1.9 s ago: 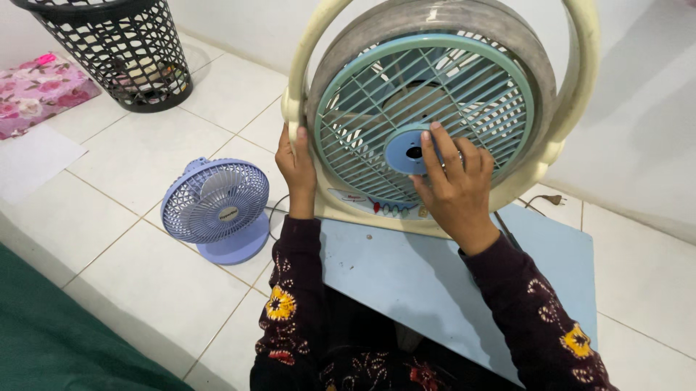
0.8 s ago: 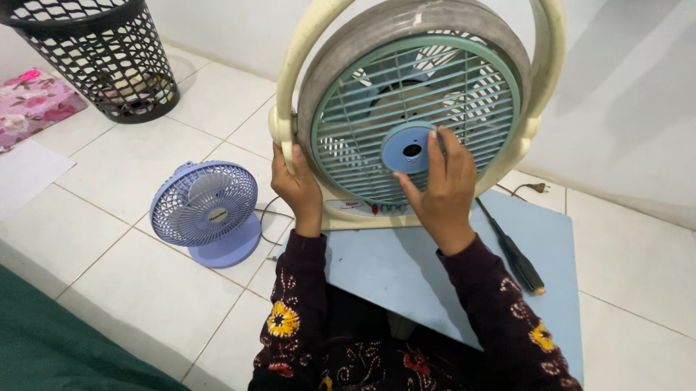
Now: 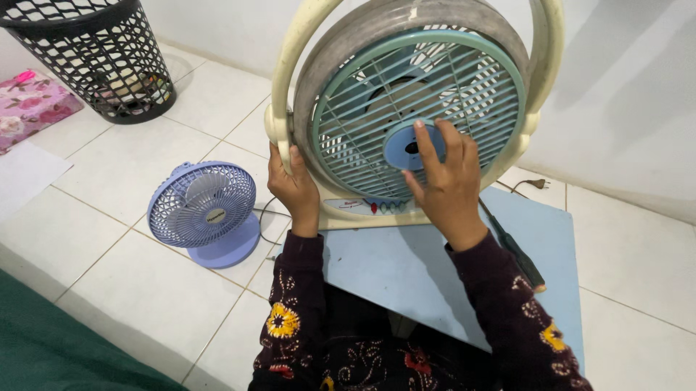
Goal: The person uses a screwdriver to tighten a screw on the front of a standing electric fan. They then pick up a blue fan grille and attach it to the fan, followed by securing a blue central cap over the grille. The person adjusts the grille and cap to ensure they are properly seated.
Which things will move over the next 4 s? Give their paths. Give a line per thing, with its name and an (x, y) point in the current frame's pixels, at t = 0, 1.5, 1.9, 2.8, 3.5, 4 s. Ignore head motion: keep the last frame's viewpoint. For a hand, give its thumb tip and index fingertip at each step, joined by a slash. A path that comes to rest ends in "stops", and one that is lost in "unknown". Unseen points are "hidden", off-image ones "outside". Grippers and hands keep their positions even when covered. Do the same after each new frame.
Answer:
left hand: (294, 147)/(275, 131) (295, 149)/(274, 134) (295, 149)/(273, 134) (312, 151)/(273, 137) (298, 153)/(274, 137) (301, 148)/(261, 127)
right hand: (409, 173)/(419, 125) (399, 177)/(418, 123) (408, 166)/(397, 125) (412, 178)/(413, 131) (390, 164)/(422, 124) (401, 178)/(418, 129)

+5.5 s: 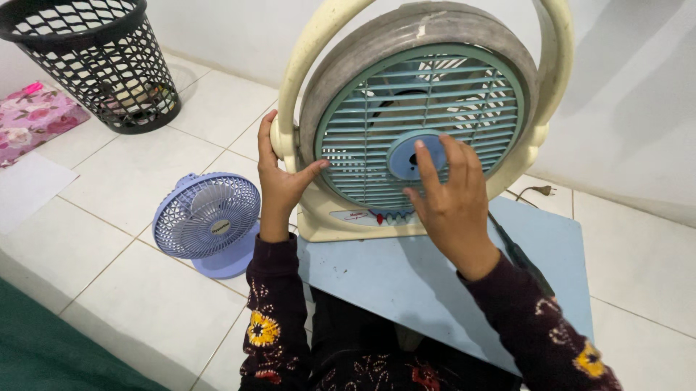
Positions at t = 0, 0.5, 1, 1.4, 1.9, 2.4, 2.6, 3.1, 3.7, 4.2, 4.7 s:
right hand: (412, 192)/(419, 145) (426, 177)/(403, 143) (403, 180)/(420, 135) (422, 191)/(418, 147) (421, 184)/(414, 138) (387, 175)/(448, 140) (386, 177)/(450, 139) (425, 183)/(411, 141) (404, 183)/(426, 133) (390, 180)/(445, 136) (418, 196)/(424, 149)

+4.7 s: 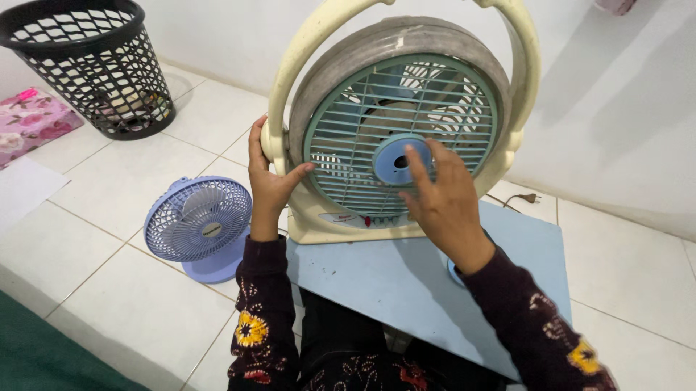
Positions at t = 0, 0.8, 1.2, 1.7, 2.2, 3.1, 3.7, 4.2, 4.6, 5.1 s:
left hand: (316, 166)/(265, 117) (314, 166)/(263, 118) (313, 163)/(264, 116) (302, 162)/(240, 143) (417, 186)/(398, 152) (396, 177)/(414, 141) (408, 185)/(397, 145) (417, 176)/(389, 142) (408, 179)/(404, 139) (399, 182)/(410, 142)
right hand: (404, 195)/(408, 149) (397, 183)/(404, 133) (371, 173)/(435, 139) (414, 189)/(451, 157) (487, 166)/(518, 151) (491, 176)/(496, 164) (490, 177)/(494, 167) (490, 178)/(498, 163) stops

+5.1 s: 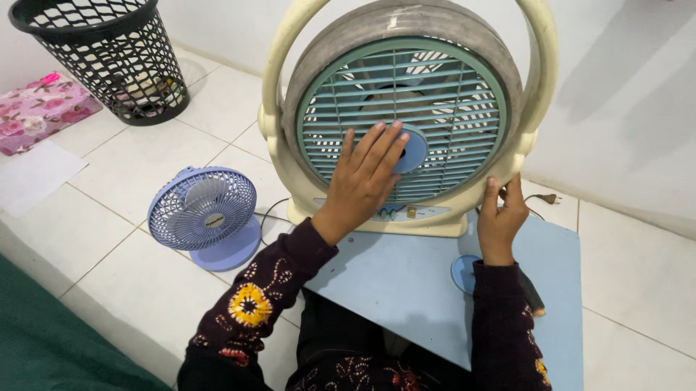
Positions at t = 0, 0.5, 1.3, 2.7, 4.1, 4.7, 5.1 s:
round blue central cap: (472, 275) (472, 275) (472, 275) (472, 275) (472, 275) (454, 266) (469, 263)
left hand: (395, 177)/(405, 136) (420, 176)/(374, 137) (397, 177)/(408, 132) (387, 166)/(407, 150) (382, 214)/(389, 189) (399, 203)/(398, 169) (409, 197)/(413, 161)
right hand: (491, 179)/(506, 159) (490, 178)/(500, 163) (492, 180)/(509, 159) (492, 180)/(504, 162) (478, 271)/(485, 258) (476, 256)/(479, 251) (482, 255)/(474, 250)

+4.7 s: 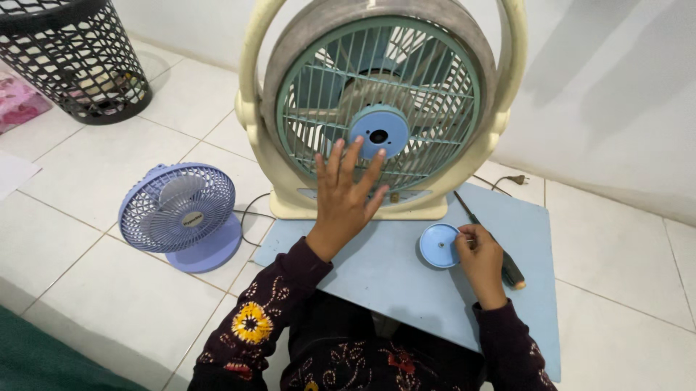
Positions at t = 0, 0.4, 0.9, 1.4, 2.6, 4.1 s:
round blue central cap: (440, 245) (454, 241) (447, 236) (456, 183) (386, 145) (386, 142)
left hand: (385, 186)/(382, 152) (394, 180)/(396, 143) (393, 179)/(394, 142) (391, 181)/(394, 144) (247, 121)/(251, 103) (270, 140)/(245, 112)
right hand: (460, 235)/(462, 230) (465, 233)/(457, 230) (474, 227)/(437, 219) (471, 187)/(467, 159) (360, 167)/(403, 120) (370, 170)/(413, 131)

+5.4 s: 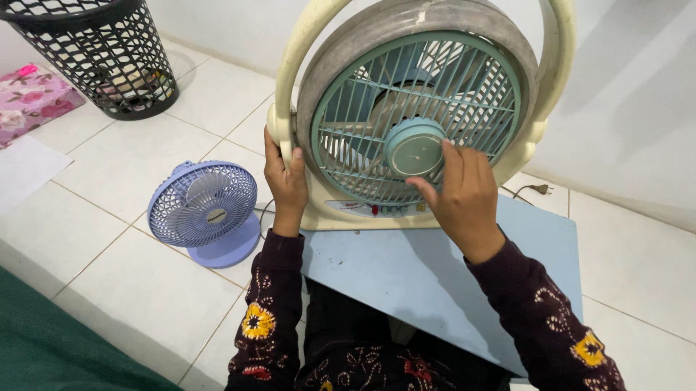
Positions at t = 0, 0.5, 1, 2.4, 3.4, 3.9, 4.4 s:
left hand: (298, 148)/(270, 120) (298, 149)/(270, 119) (298, 148)/(271, 119) (295, 144)/(271, 115) (449, 178)/(409, 142) (427, 177)/(449, 150) (442, 171)/(415, 137)
right hand: (408, 183)/(445, 141) (423, 174)/(402, 144) (427, 181)/(442, 138) (512, 165)/(538, 142) (503, 166)/(507, 157) stops

